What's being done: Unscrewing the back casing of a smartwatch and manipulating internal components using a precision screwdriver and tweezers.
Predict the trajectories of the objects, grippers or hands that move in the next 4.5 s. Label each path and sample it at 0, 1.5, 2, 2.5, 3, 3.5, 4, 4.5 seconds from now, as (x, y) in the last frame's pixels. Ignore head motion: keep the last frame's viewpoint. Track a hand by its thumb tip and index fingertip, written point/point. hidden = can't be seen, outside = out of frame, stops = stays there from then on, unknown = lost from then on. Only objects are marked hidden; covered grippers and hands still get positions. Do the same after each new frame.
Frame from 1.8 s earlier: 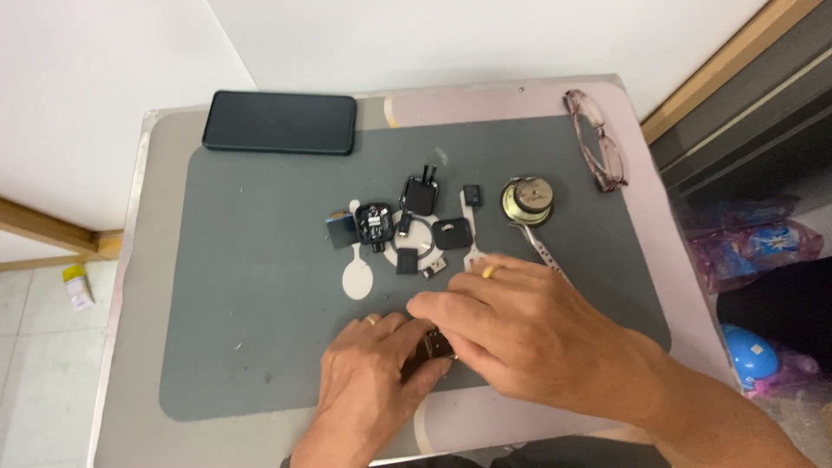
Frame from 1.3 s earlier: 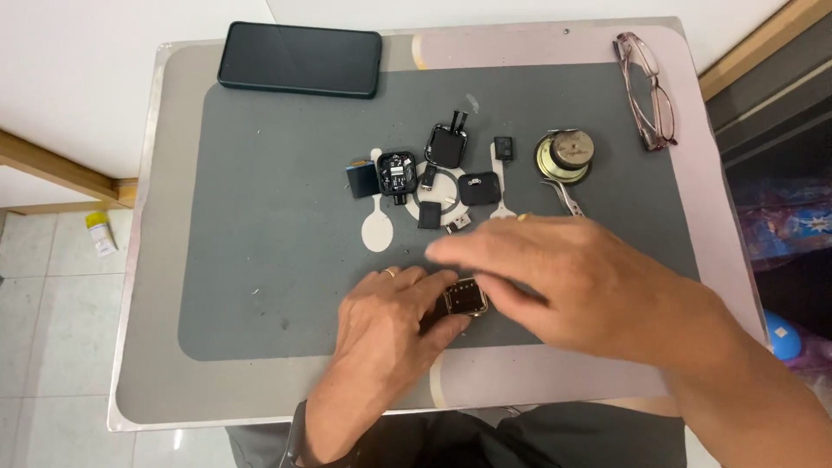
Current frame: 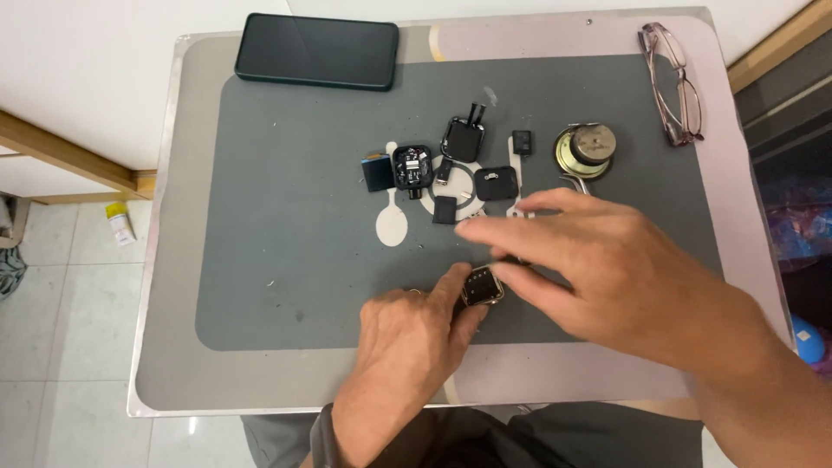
black precision screwdriver: (517, 260) (508, 261) (514, 260) (520, 259) (522, 257) (529, 246) (518, 257) hidden
right hand: (500, 259)/(466, 233) (502, 268)/(466, 243) (498, 254)/(473, 234) (499, 270)/(472, 238) (513, 269)/(473, 238) (499, 252)/(481, 224) (502, 264)/(469, 241) (516, 262)/(461, 249)

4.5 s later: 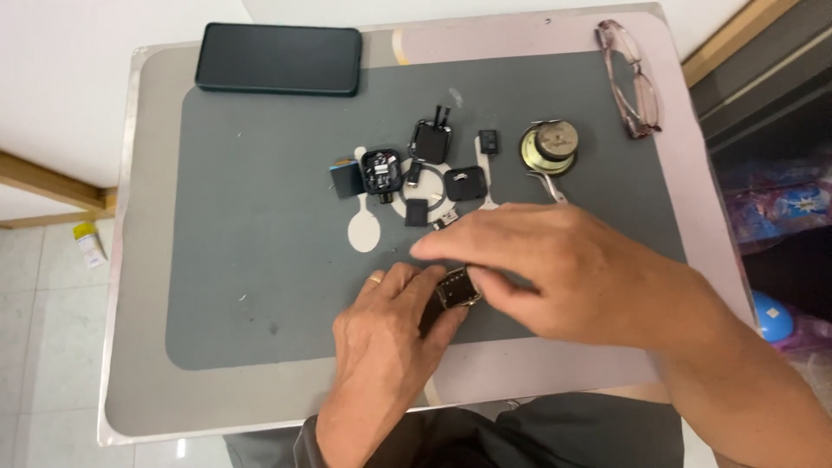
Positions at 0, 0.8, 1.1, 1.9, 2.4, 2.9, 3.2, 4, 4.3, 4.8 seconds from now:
smartwatch with metal case: (456, 289) (442, 294) (434, 294) (450, 289) (454, 285) stops
right hand: (478, 263)/(422, 253) (459, 227)/(461, 237) (488, 243)/(426, 235) (449, 241)/(439, 215) (476, 258)/(439, 182) (477, 259)/(419, 237) (468, 255)/(428, 223) (466, 244)/(439, 221) (472, 254)/(431, 223) (471, 247)/(432, 225)

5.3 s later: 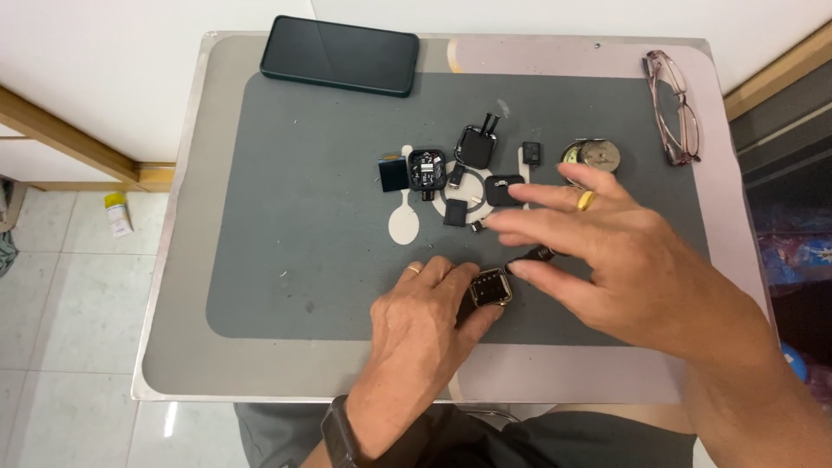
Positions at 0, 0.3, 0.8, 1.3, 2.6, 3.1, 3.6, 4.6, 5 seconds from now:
left hand: (494, 306)/(472, 270) (494, 304)/(473, 268) (493, 303)/(471, 268) (492, 302)/(472, 270) (492, 304)/(472, 268) (494, 304)/(476, 270) (458, 317)/(458, 295) (488, 304)/(468, 269) (489, 304)/(468, 269)
right hand: (519, 267)/(496, 228) (531, 277)/(489, 220) (502, 251)/(498, 223) (518, 273)/(474, 244) (515, 257)/(492, 229) (519, 255)/(487, 231) (500, 284)/(486, 247) (509, 265)/(476, 235) (506, 249)/(491, 223)

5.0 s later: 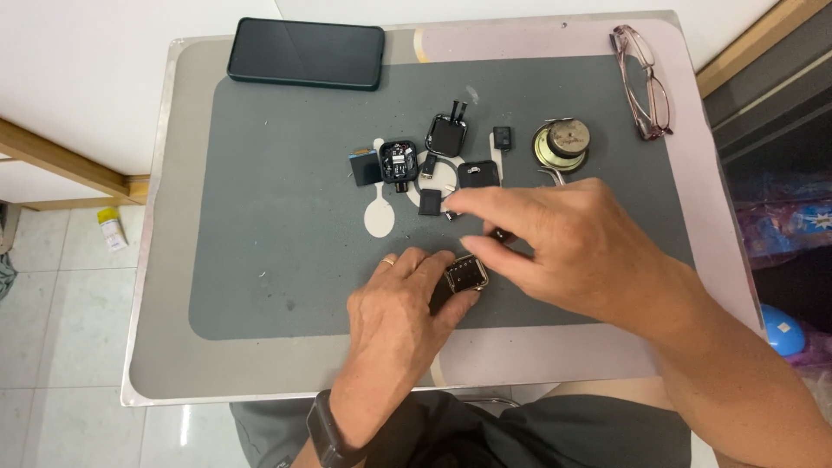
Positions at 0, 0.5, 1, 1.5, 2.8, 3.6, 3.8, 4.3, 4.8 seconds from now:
right hand: (474, 233)/(454, 209) (487, 231)/(455, 208) (483, 217)/(471, 221) (488, 224)/(450, 222) (483, 254)/(451, 203) (473, 241)/(445, 211) (485, 257)/(452, 199) (487, 238)/(447, 199) (480, 251)/(448, 204)

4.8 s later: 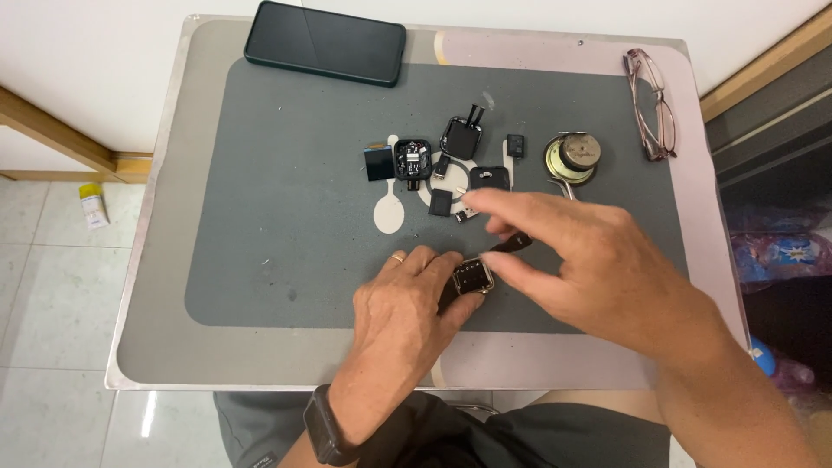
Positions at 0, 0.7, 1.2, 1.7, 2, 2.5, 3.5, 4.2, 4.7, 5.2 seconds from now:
right hand: (496, 253)/(471, 203) (488, 241)/(482, 203) (508, 244)/(468, 205) (496, 247)/(474, 202) (502, 250)/(474, 203) (493, 244)/(481, 206) (483, 254)/(473, 225) (487, 249)/(475, 221) (484, 239)/(474, 217) (495, 233)/(469, 222)

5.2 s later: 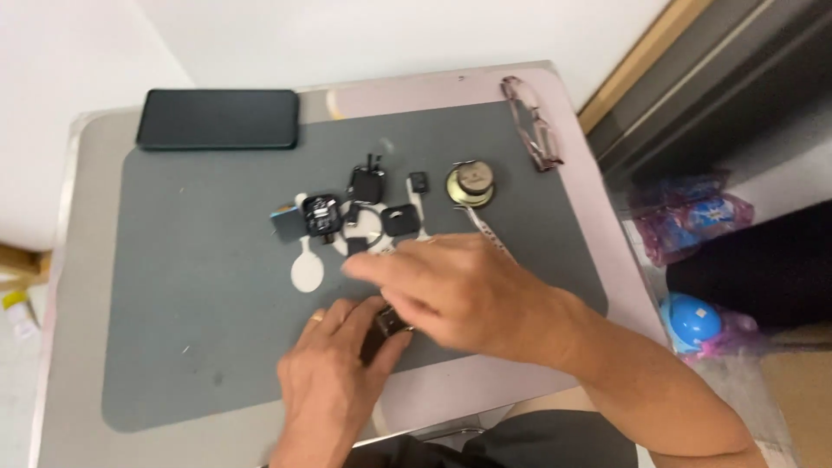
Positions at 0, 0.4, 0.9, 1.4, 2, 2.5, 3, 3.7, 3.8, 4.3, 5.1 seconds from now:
smartwatch with metal case: (393, 320) (381, 325) (383, 323) (395, 315) (395, 312) (394, 311) (369, 325) (385, 322) (386, 321) (382, 321) (391, 306)
black precision screwdriver: hidden hidden hidden (402, 293) (421, 270) (454, 251) (420, 276) (438, 262) (436, 263) (427, 270) (403, 279)
left hand: (401, 330)/(380, 300) (398, 332)/(373, 321) (399, 333)/(375, 308) (401, 328)/(375, 300) (405, 328)/(378, 326) (404, 325)/(371, 326) (391, 369)/(353, 312) (400, 342)/(356, 342) (397, 339)/(357, 341) (397, 326)/(355, 344) (403, 322)/(365, 307)
right hand: (390, 277)/(356, 276) (400, 281)/(351, 284) (392, 279)/(362, 282) (390, 290)/(353, 277) (400, 275)/(374, 248) (447, 260)/(418, 219) (408, 282)/(379, 245) (420, 271)/(396, 233) (417, 270)/(395, 233) (419, 277)/(385, 242) (392, 283)/(363, 263)

